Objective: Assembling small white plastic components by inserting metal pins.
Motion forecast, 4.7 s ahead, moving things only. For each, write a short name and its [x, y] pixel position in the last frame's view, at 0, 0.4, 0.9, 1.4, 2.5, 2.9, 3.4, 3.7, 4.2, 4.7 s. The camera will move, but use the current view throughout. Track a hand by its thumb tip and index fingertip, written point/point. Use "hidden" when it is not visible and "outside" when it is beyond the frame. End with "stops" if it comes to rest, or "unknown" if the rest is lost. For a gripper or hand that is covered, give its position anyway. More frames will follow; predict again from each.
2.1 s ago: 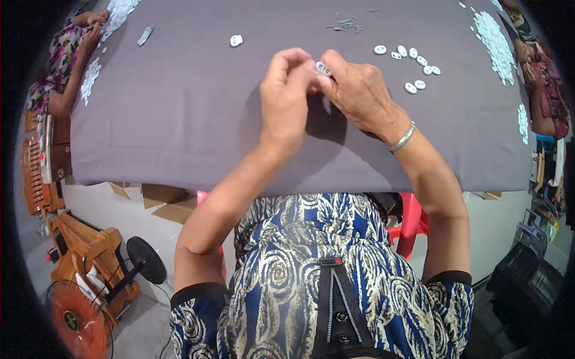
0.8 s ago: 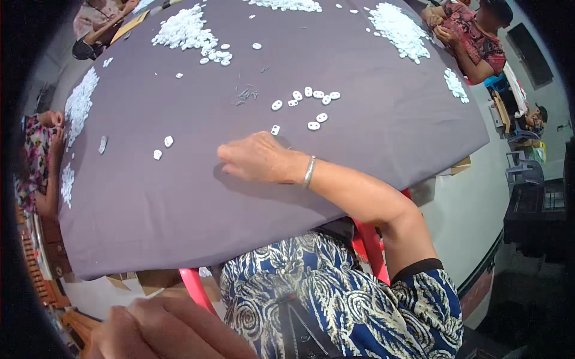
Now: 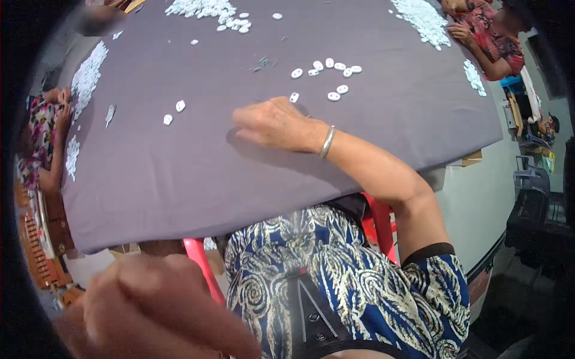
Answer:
left hand: [270, 348]/[247, 347] [245, 330]/[232, 338] [159, 357]/outside [181, 326]/[185, 315] outside [166, 349]/[199, 340] [225, 342]/[233, 329] outside unknown

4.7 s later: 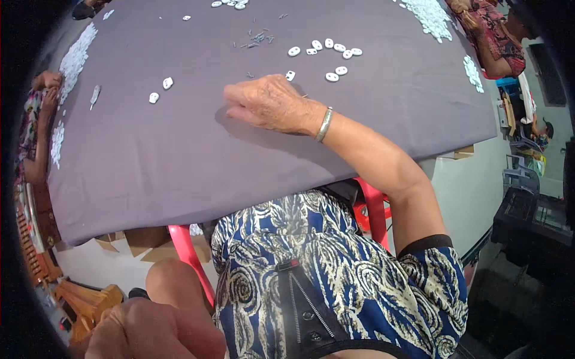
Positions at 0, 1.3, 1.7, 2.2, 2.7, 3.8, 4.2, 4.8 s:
white two-hole plastic base: hidden hidden [251, 81] [244, 87] [239, 90] [233, 83] [236, 85] [237, 86]
right hand: [234, 112]/[242, 102] [291, 46]/[292, 47] [251, 71]/[249, 71] [251, 84]/[255, 83] [254, 85]/[257, 85] [234, 60]/[237, 63] [232, 68]/[233, 73] [230, 75]/[235, 80]

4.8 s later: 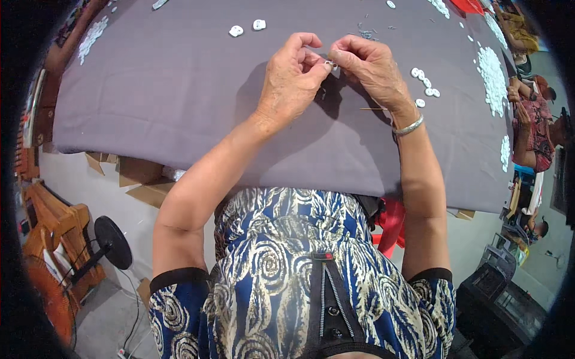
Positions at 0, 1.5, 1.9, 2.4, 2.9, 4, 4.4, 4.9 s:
white two-hole plastic base: [331, 65] [331, 74] [323, 54] [320, 54] [320, 55] [330, 62] stops
white oval plastic cover: [396, 63] [396, 63] [396, 63] [396, 63] [396, 63] [386, 65] [377, 70] [363, 66]
small metal pin: [331, 60] hidden [323, 47] [320, 47] [321, 48] [330, 54] [332, 56] [334, 57]
left hand: [329, 66]/[321, 46] [329, 74]/[321, 57] [320, 55]/[311, 39] [319, 54]/[310, 40] [319, 56]/[313, 41] [328, 63]/[322, 48] stops
right hand: [333, 51]/[331, 58] [338, 58]/[342, 63] [383, 38]/[384, 44] [389, 60]/[390, 60] [405, 68]/[407, 69] [386, 66]/[389, 63] [379, 71]/[378, 64] [369, 69]/[367, 63]

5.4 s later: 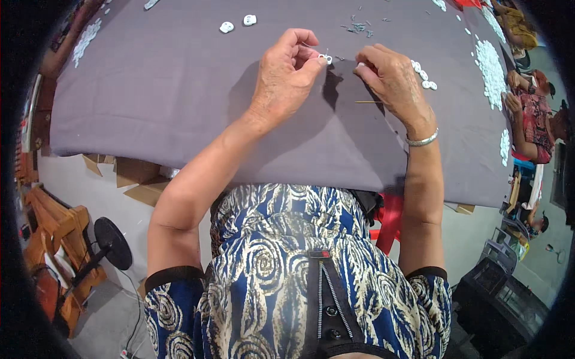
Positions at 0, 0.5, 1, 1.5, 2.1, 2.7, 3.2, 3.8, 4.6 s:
white two-hole plastic base: [325, 59] [333, 68] [339, 76] [339, 76] [333, 70] [337, 72] [336, 80] hidden hidden
white oval plastic cover: [361, 66] [350, 59] [343, 62] [340, 63] [333, 63] [337, 65] [337, 77] hidden hidden
small metal pin: [327, 51] [335, 61] [341, 70] [339, 70] hidden hidden hidden hidden hidden
left hand: [323, 60]/[317, 46] [329, 67]/[324, 51] [333, 76]/[332, 56] [333, 75]/[331, 55] [332, 69]/[326, 49] [334, 65]/[329, 47] [331, 69]/[338, 57] [315, 52]/[335, 71] [323, 51]/[315, 47]
right hand: [362, 68]/[365, 62] [354, 58]/[353, 53] [350, 58]/[343, 56] [346, 60]/[340, 56] [336, 72]/[334, 57] [333, 75]/[332, 55] [326, 83]/[338, 76] [305, 90]/[303, 85] [307, 68]/[319, 65]

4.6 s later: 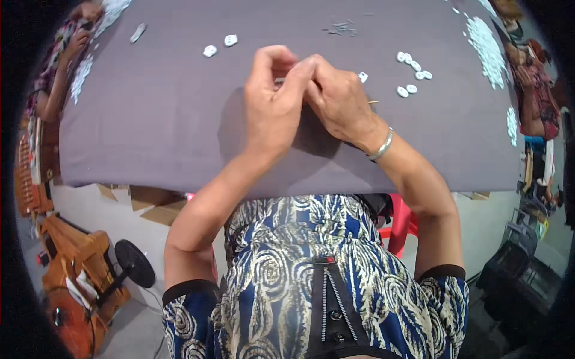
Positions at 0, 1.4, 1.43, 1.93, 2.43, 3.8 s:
white two-hole plastic base: [363, 77] [310, 73] [309, 73] [299, 63] [295, 65] [314, 76]
left hand: [306, 61]/[298, 58] [314, 75]/[306, 54] [314, 75]/[306, 54] [301, 64]/[295, 47] [294, 66]/[289, 53] [314, 78]/[309, 60]
right hand: [295, 80]/[306, 74] [321, 68]/[320, 73] [321, 68]/[320, 73] [349, 50]/[348, 48] [334, 61]/[333, 58] [337, 57]/[331, 55]

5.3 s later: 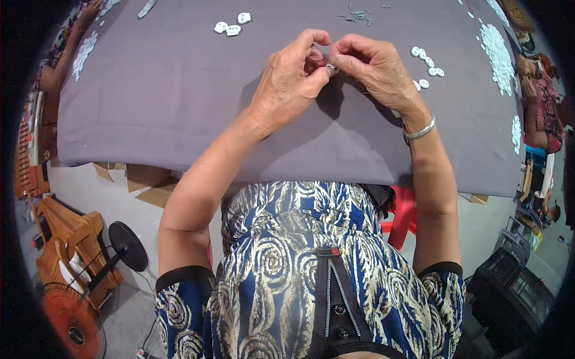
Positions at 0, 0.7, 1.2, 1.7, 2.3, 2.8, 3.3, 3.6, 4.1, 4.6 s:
white two-hole plastic base: [331, 68] [317, 64] [324, 64] [325, 65] [327, 65] [333, 65] [334, 71] stops
white oval plastic cover: [424, 83] [424, 83] [423, 84] [423, 84] [425, 72] [427, 72] [331, 51] [332, 52] [333, 56] [330, 63]
left hand: [327, 69]/[327, 46] [316, 64]/[310, 39] [321, 66]/[313, 40] [325, 66]/[316, 44] [325, 67]/[318, 45] [329, 66]/[322, 44] [329, 70]/[328, 44] stops
right hand: [335, 58]/[333, 57] [328, 54]/[330, 53] [395, 31]/[393, 33] [428, 82]/[428, 76] [427, 74]/[427, 67] [430, 74]/[433, 72] [339, 49]/[334, 48] [340, 49]/[335, 48] [341, 52]/[336, 50] [340, 62]/[334, 57]

